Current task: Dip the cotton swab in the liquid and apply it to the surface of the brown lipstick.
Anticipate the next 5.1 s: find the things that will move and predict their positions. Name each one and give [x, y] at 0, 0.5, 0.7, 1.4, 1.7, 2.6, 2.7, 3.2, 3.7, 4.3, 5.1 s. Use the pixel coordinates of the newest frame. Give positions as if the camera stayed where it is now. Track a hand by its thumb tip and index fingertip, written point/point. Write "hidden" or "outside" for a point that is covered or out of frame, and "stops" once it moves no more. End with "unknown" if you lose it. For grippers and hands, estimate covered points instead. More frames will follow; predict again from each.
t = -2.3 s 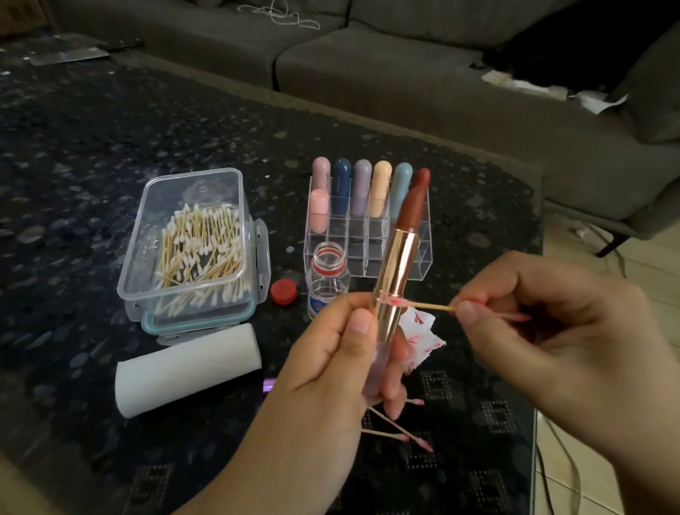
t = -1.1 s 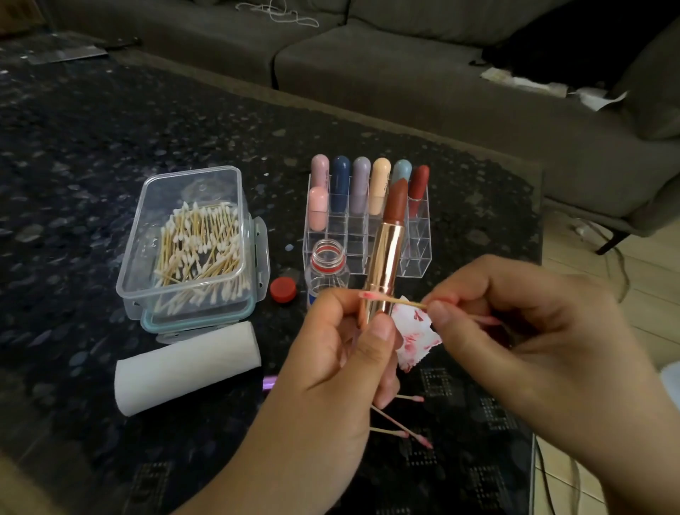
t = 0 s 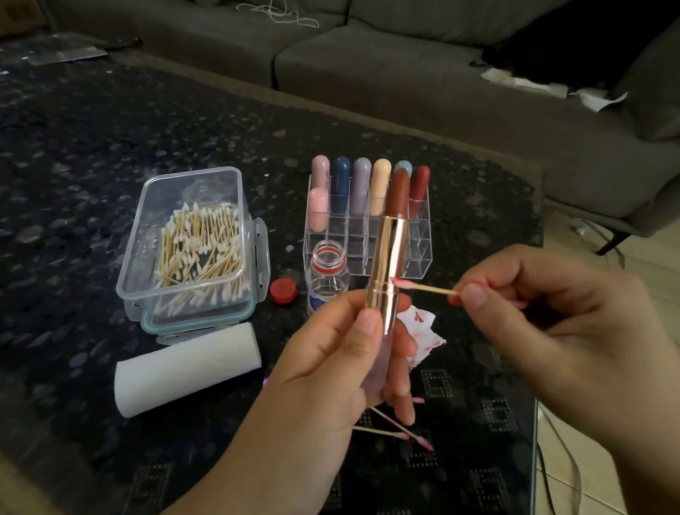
brown lipstick in gold tube: [385, 281] [384, 279] [384, 281] [390, 284] [383, 283] [387, 286] [388, 286] [388, 304] [433, 326] [447, 346] [449, 364]
pink-stained cotton swab: [459, 293] [439, 302] [453, 305] [443, 308] [448, 307] [450, 308] [446, 290] [463, 315] [516, 354] [573, 397] [661, 380]
left hand: [382, 323]/[430, 314] [409, 333]/[407, 340] [408, 330]/[409, 336] [396, 319]/[420, 325] [404, 324]/[413, 330] [400, 318]/[422, 323] [386, 319]/[432, 321] [409, 352]/[417, 353] [426, 388]/[482, 377] [428, 393]/[531, 454] [462, 389]/[583, 466]
right hand: [462, 298]/[449, 321] [443, 308]/[435, 330] [453, 305]/[448, 322] [447, 310]/[438, 332] [449, 308]/[448, 330] [454, 309]/[449, 330] [450, 299]/[439, 319] [469, 319]/[453, 336] [517, 357]/[496, 367] [602, 409]/[547, 409] outside/[615, 411]

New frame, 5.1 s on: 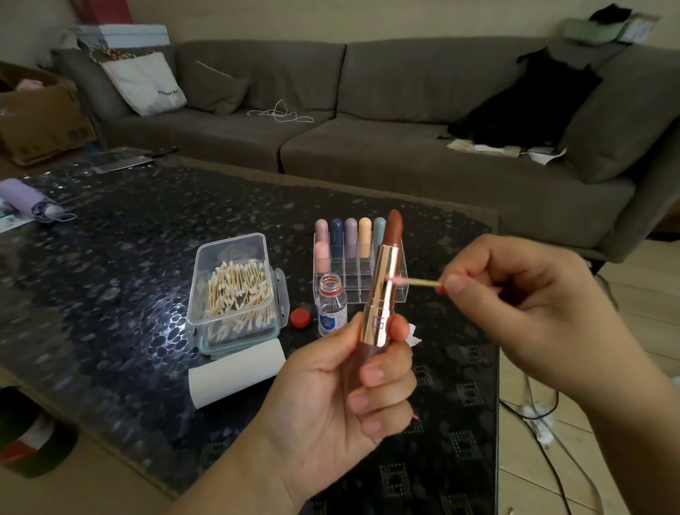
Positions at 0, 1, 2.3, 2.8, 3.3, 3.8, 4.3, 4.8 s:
brown lipstick in gold tube: [379, 301] [367, 327] [374, 338] stops
pink-stained cotton swab: [443, 285] [456, 340] [426, 371] [395, 381] [389, 360] [386, 366] [385, 372] [379, 378]
left hand: [387, 312]/[430, 328] [380, 344]/[380, 335] [327, 362]/[330, 342] [328, 365]/[336, 345] [334, 367]/[362, 365] [327, 368]/[359, 362] [329, 363]/[356, 356] [335, 363]/[359, 358]
right hand: [442, 283]/[438, 304] [451, 332]/[453, 349] [415, 359]/[420, 374] [397, 371]/[400, 385] [390, 361]/[389, 362] [395, 368]/[386, 365] [389, 374]/[390, 378] [388, 381]/[393, 387]

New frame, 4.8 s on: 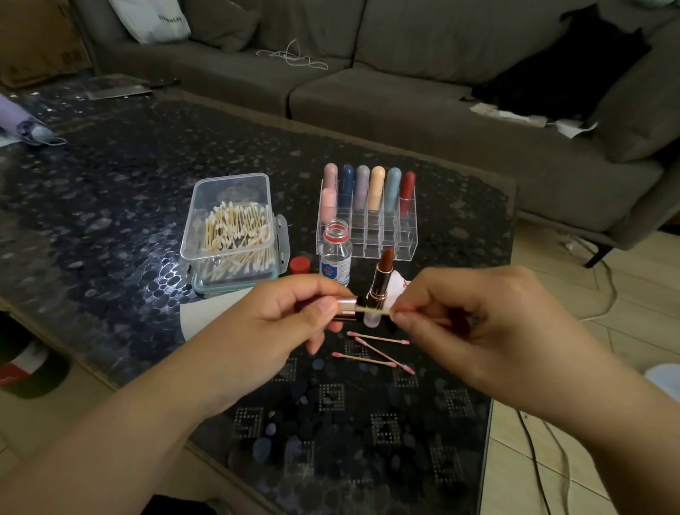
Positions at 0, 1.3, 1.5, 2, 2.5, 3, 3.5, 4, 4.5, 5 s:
brown lipstick in gold tube: [379, 287] [379, 287] [379, 287] [379, 287] [379, 287] [379, 286] [404, 286] [416, 284] [395, 273] [401, 318]
pink-stained cotton swab: [393, 313] [386, 331] [400, 311] [394, 306] [369, 368] stops
purple and gold lipstick cap: [331, 307] [329, 310] [329, 312] [321, 302] [317, 327] [324, 321] hidden hidden hidden [324, 332]
left hand: [338, 303]/[365, 301] [338, 309]/[368, 306] [337, 309]/[367, 310] [332, 307]/[353, 302] [329, 328]/[331, 308] [357, 317]/[349, 271] [401, 304]/[420, 317] [402, 283]/[440, 309] [391, 288]/[416, 295] [349, 335]/[336, 296]
right hand: [395, 325]/[399, 332] [385, 339]/[394, 352] [400, 319]/[400, 327] [398, 311]/[393, 319] [358, 361]/[360, 357] [367, 280]/[376, 274] [401, 259]/[394, 276] [435, 247]/[404, 259] [398, 280]/[373, 270] [382, 314]/[380, 309]

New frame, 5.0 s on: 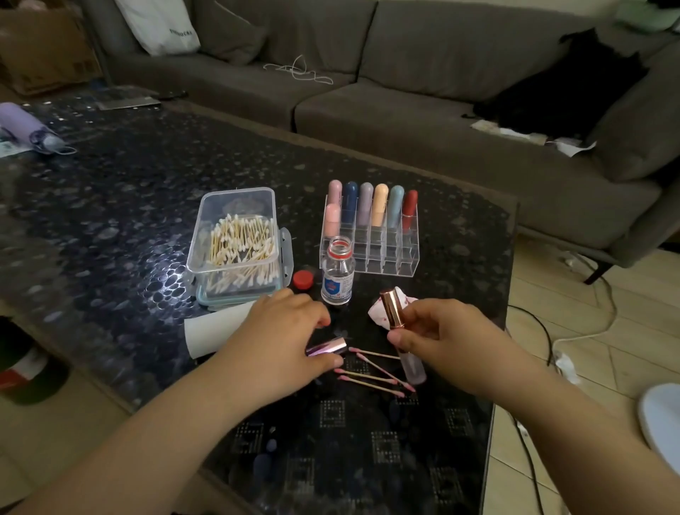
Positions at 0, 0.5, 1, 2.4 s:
brown lipstick in gold tube: [403, 338] [398, 320] [398, 329] [344, 196]
purple and gold lipstick cap: [326, 348] [331, 329] [352, 313] [357, 184]
left hand: [351, 352]/[339, 313] [343, 329]/[345, 317] [351, 319]/[352, 300] [318, 202]/[324, 193]
right hand: [384, 332]/[382, 327] [387, 331]/[377, 320] [367, 350]/[367, 305] [342, 198]/[355, 185]

